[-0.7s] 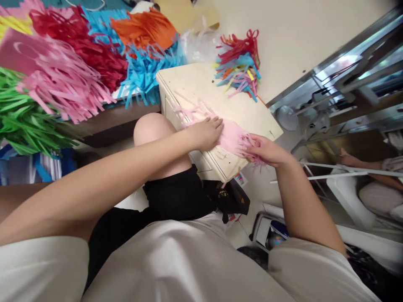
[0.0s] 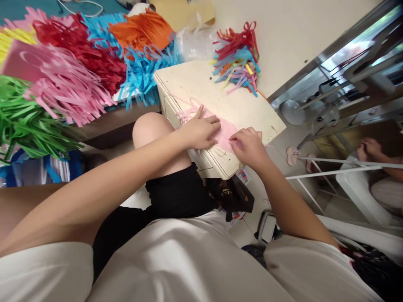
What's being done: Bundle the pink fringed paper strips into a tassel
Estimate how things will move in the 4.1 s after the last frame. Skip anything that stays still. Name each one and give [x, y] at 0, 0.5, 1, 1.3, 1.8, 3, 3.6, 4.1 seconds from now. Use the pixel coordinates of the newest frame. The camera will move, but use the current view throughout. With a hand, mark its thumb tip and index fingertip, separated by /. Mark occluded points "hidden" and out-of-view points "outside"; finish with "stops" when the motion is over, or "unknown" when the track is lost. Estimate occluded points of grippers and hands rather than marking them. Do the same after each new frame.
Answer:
left hand: [216, 140]/[218, 129] [207, 117]/[216, 111] [190, 98]/[194, 87] [212, 122]/[218, 115] [225, 152]/[227, 137] [207, 131]/[201, 134] [209, 127]/[202, 132] [208, 126]/[202, 131]
right hand: [229, 141]/[229, 141] [230, 144]/[232, 134] [231, 145]/[233, 139] [233, 148]/[233, 139] [268, 134]/[269, 126] [235, 144]/[241, 150] [235, 141]/[240, 149] [236, 141]/[240, 148]

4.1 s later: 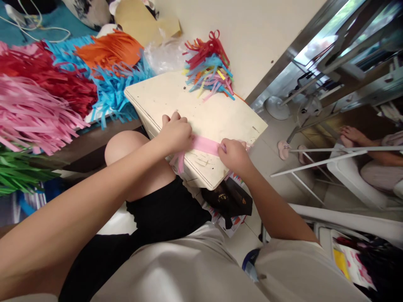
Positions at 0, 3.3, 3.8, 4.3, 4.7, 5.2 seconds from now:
pink fringed paper sheet: [205, 145] [230, 134] [226, 143] [218, 158] [221, 157] [223, 157]
right hand: [220, 146]/[224, 153] [243, 148]/[249, 143] unknown

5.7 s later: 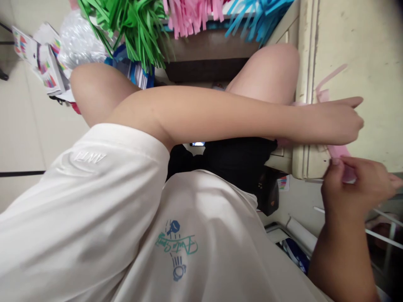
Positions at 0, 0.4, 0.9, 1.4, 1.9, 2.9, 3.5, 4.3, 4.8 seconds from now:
pink fringed paper sheet: [338, 151] [337, 148] [333, 136] [333, 134] [335, 148] [324, 145] [323, 146] [329, 147] [331, 147]
left hand: [311, 141]/[321, 139] [326, 135]/[331, 133] [312, 107]/[295, 98] [307, 65]/[299, 60] [358, 109]/[357, 112] [324, 129]/[307, 127] [324, 127]/[308, 127] [324, 135]/[311, 135] [326, 133]/[314, 133]
right hand: [329, 168]/[338, 167] [334, 170]/[345, 170] [336, 163]/[347, 171] [334, 168]/[346, 171] [332, 168]/[336, 169] [334, 160]/[329, 169] [335, 164]/[330, 170] [329, 160]/[326, 158] [337, 160]/[327, 163]

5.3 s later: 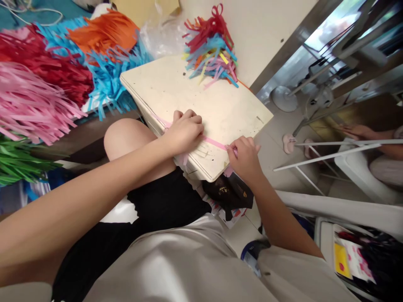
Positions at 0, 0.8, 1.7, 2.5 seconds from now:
right hand: [228, 146]/[233, 152] [229, 144]/[231, 147] [224, 145]/[224, 150] [226, 146]/[230, 150]

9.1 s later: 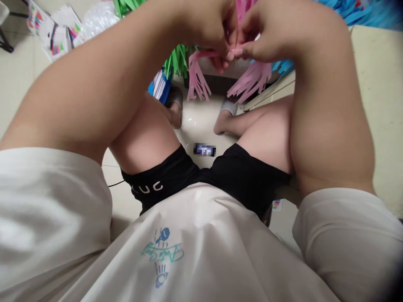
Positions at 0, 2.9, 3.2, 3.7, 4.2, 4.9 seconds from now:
pink fringed paper sheet: [233, 53] [234, 40] [247, 2] [249, 11] [243, 7] [235, 28]
left hand: [238, 67]/[232, 61] [231, 48]/[228, 43] outside/[233, 10] outside outside outside
right hand: [233, 55]/[239, 51] [229, 56]/[232, 52] [256, 11]/[249, 10] outside outside outside

